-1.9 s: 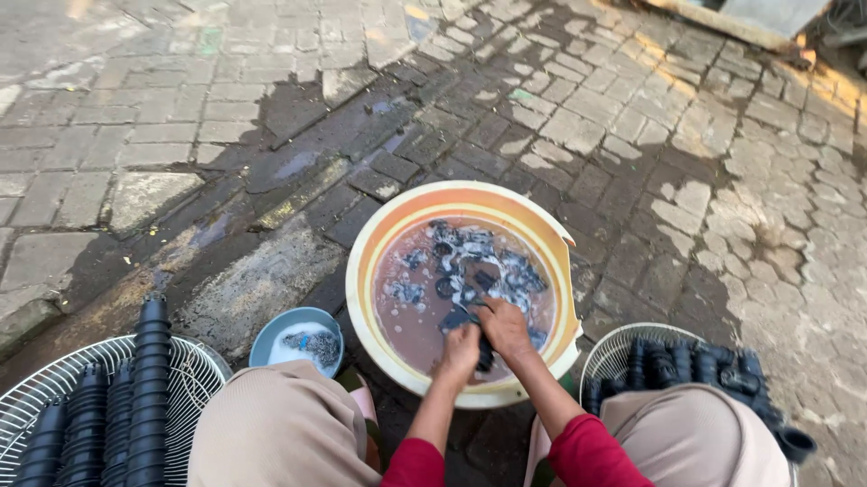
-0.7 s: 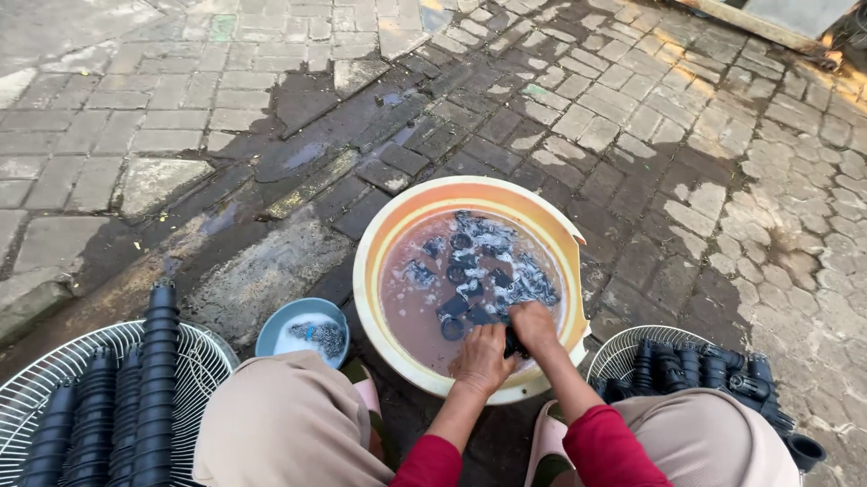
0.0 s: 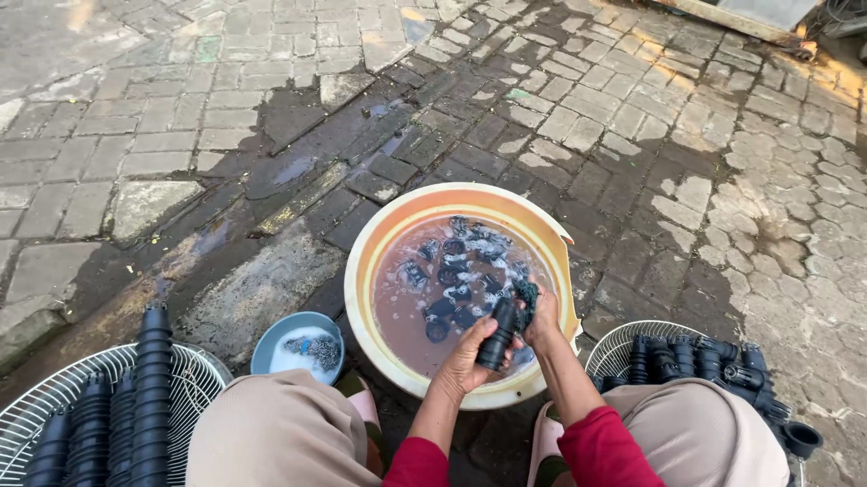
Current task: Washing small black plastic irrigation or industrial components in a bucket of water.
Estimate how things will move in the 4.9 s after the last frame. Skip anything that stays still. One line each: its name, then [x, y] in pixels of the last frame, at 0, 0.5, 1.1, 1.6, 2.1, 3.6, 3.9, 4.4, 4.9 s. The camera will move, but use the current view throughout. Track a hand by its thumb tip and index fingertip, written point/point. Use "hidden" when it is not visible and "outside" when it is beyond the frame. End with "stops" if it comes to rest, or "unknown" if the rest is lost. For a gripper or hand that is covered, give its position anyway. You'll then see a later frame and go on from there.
dark green scouring pad: [526, 299] [508, 305] [525, 293] [531, 297] [533, 304] [519, 306] [502, 301] [531, 295] [524, 299]
left hand: [496, 326]/[511, 321] [487, 316]/[504, 320] [476, 307]/[492, 314] [511, 329]/[503, 327] [508, 337]/[489, 323] [492, 311]/[510, 326] [474, 307]/[496, 321] [481, 311]/[497, 322] [507, 334]/[484, 318]
right hand: [533, 276]/[519, 287] [505, 295]/[498, 289] [527, 278]/[523, 261] [532, 270]/[519, 280] [533, 280]/[525, 285] [527, 283]/[515, 289] [496, 298]/[492, 292] [527, 278]/[520, 266] [534, 277]/[513, 277]

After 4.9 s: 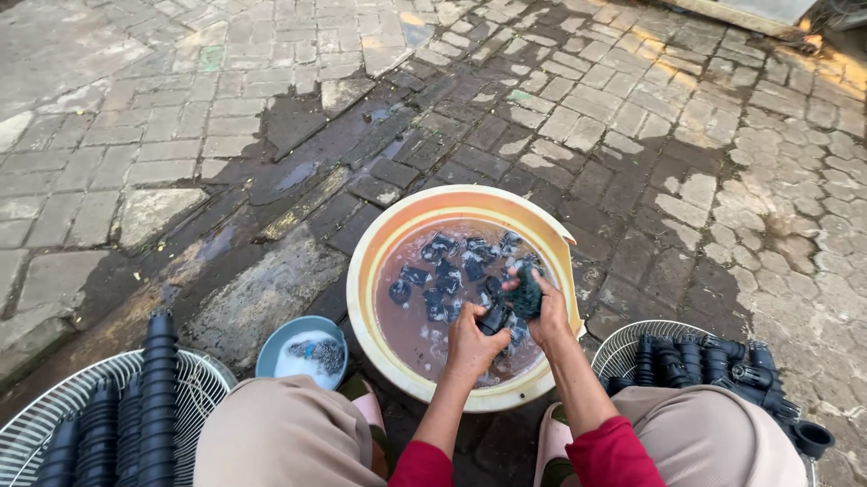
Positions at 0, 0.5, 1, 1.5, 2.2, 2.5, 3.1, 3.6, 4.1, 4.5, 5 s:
dark green scouring pad: [526, 294] [533, 317] [537, 309] [516, 316] [488, 314] [493, 307] [481, 305] [487, 309] [494, 314] [500, 318] [501, 313]
stack of black plastic cups: [493, 319] [509, 331] [512, 328] [495, 332] [493, 343] [490, 330] [477, 320] [485, 323] [486, 330] stops
left hand: [509, 329]/[485, 313] [513, 345]/[497, 325] [530, 343]/[502, 319] [514, 329]/[501, 329] [480, 322]/[486, 330] [477, 308]/[487, 316] [472, 312]/[476, 321] [479, 320]/[477, 324] [505, 332]/[485, 309] [468, 310]/[482, 315] [480, 317]/[497, 326]
right hand: [534, 271]/[514, 272] [532, 290]/[523, 296] [548, 282]/[541, 290] [522, 294]/[526, 305] [486, 308]/[490, 304] [489, 300]/[495, 291] [482, 303]/[482, 304] [487, 309]/[486, 307] [494, 310]/[494, 305] [508, 283]/[489, 300] [512, 292]/[496, 309]

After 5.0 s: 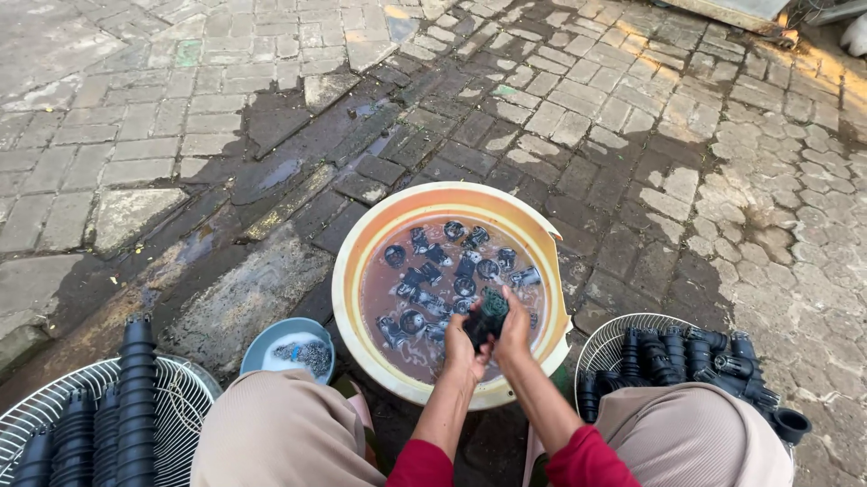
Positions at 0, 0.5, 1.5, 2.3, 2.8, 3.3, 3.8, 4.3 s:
dark green scouring pad: [492, 310] [485, 313] [521, 287] hidden hidden [508, 297] [521, 313] [499, 316]
stack of black plastic cups: [475, 329] [473, 330] [459, 318] [455, 326] [459, 322] [486, 317] [488, 322] [476, 319]
left hand: [471, 314]/[488, 323] [460, 314]/[477, 318] [438, 303]/[456, 315] [447, 316]/[457, 326] [481, 322]/[455, 308] [489, 338]/[478, 307] [497, 338]/[487, 310] [452, 299]/[479, 333]
right hand: [503, 289]/[487, 306] [481, 299]/[483, 292] [531, 261]/[528, 247] [449, 313]/[450, 303] [471, 289]/[470, 294] [515, 268]/[500, 286] [514, 283]/[504, 296] [510, 280]/[497, 291]

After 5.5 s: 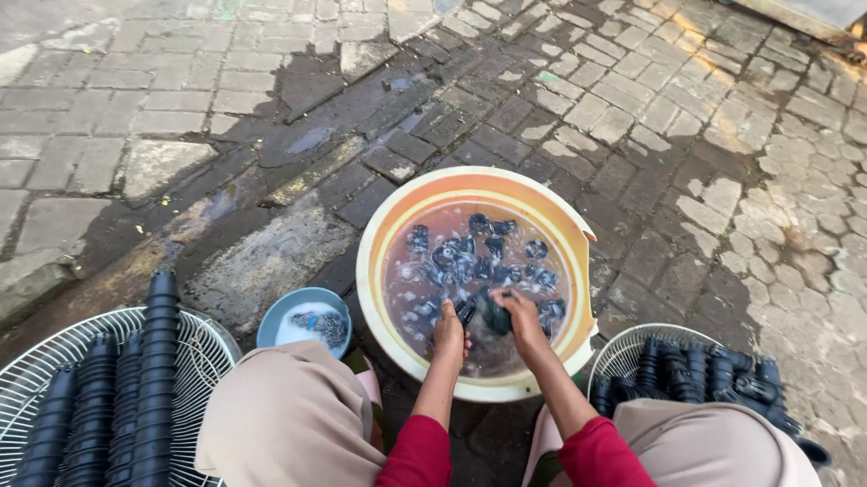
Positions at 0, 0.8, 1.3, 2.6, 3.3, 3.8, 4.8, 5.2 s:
dark green scouring pad: [497, 314] [542, 322] [568, 326] [668, 380] hidden hidden [488, 267] [494, 255]
stack of black plastic cups: [465, 314] [511, 329] hidden hidden hidden hidden hidden hidden
stack of black plastic cups: hidden hidden hidden [630, 373] [458, 314] [449, 317] [500, 304] [487, 281]
left hand: [443, 299]/[463, 323] [526, 334]/[509, 313] [534, 336]/[513, 288] [571, 340]/[569, 337] [451, 293]/[451, 299] [445, 294]/[448, 299] [494, 288]/[505, 291] [511, 285]/[495, 280]
right hand: [500, 300]/[495, 296] [510, 317]/[511, 315] [572, 296]/[563, 300] [653, 356]/[650, 350] [477, 340]/[476, 325] [473, 368]/[467, 348] [488, 259]/[486, 253] [485, 260]/[501, 242]

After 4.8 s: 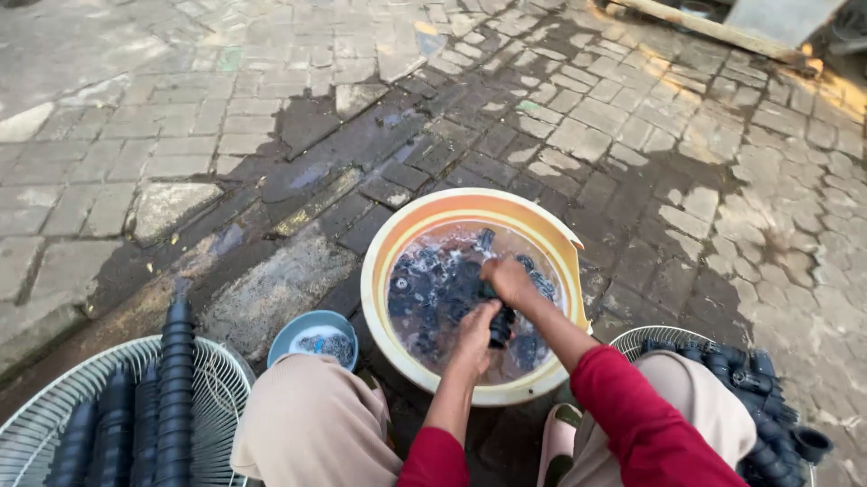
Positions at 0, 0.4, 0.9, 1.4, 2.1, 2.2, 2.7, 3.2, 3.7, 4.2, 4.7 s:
dark green scouring pad: [488, 288] [492, 274] [498, 281] [519, 284] [503, 293] [515, 283] [496, 288] [497, 288] [536, 278] [543, 273] [517, 303]
stack of black plastic cups: [500, 322] [486, 299] [493, 301] [501, 305] [500, 320] [510, 320] [492, 318] [482, 304] [508, 309] [507, 316] [517, 337]
left hand: [494, 306]/[505, 308] [509, 302]/[494, 298] [511, 299]/[490, 288] [500, 291]/[494, 298] [488, 295]/[503, 304] [492, 295]/[509, 301] [477, 294]/[491, 301] [471, 286]/[496, 293] [492, 288]/[518, 298] [500, 294]/[512, 294] [514, 311]/[516, 318]
right hand: [487, 280]/[485, 274] [483, 279]/[498, 262] [503, 265]/[493, 262] [526, 253]/[513, 249] [499, 273]/[497, 276] [512, 262]/[507, 276] [490, 282]/[486, 276] [498, 277]/[490, 272] [547, 249]/[519, 257] [546, 248]/[538, 242] [510, 290]/[507, 290]

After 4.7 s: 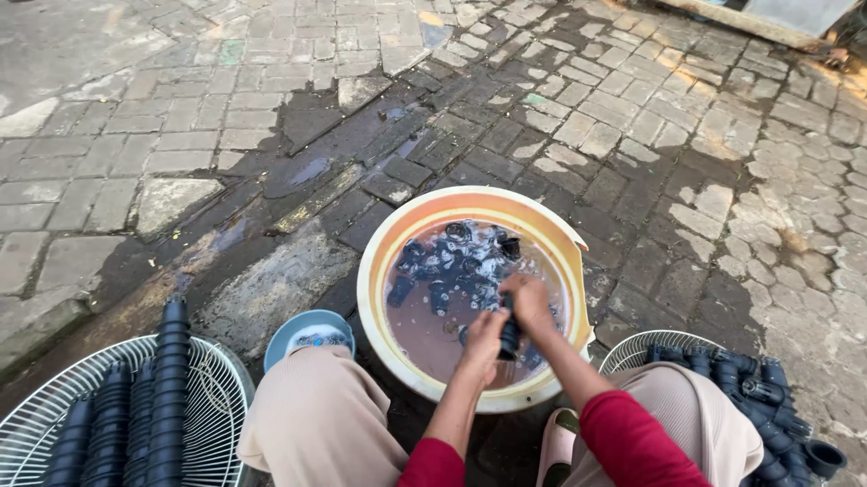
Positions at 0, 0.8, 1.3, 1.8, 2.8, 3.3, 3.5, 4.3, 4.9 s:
dark green scouring pad: [508, 300] [499, 303] [500, 316] [492, 306] [510, 301] [539, 294] [509, 304] [524, 307] [512, 300]
stack of black plastic cups: [507, 335] [486, 313] [496, 324] [493, 324] [500, 317] [510, 326] [498, 324] [502, 318] [495, 315]
left hand: [503, 310]/[507, 317] [491, 299]/[486, 305] [517, 328]/[493, 314] [499, 331]/[486, 309] [521, 321]/[496, 303] [523, 340]/[502, 312] [519, 335]/[497, 311] [503, 303]/[500, 302] [496, 297]/[497, 297]
right hand: [501, 287]/[498, 288] [505, 285]/[497, 286] [493, 295]/[495, 299] [489, 295]/[489, 294] [510, 269]/[505, 285] [532, 261]/[526, 284] [506, 284]/[515, 288] [519, 286]/[510, 290] [513, 282]/[504, 287]

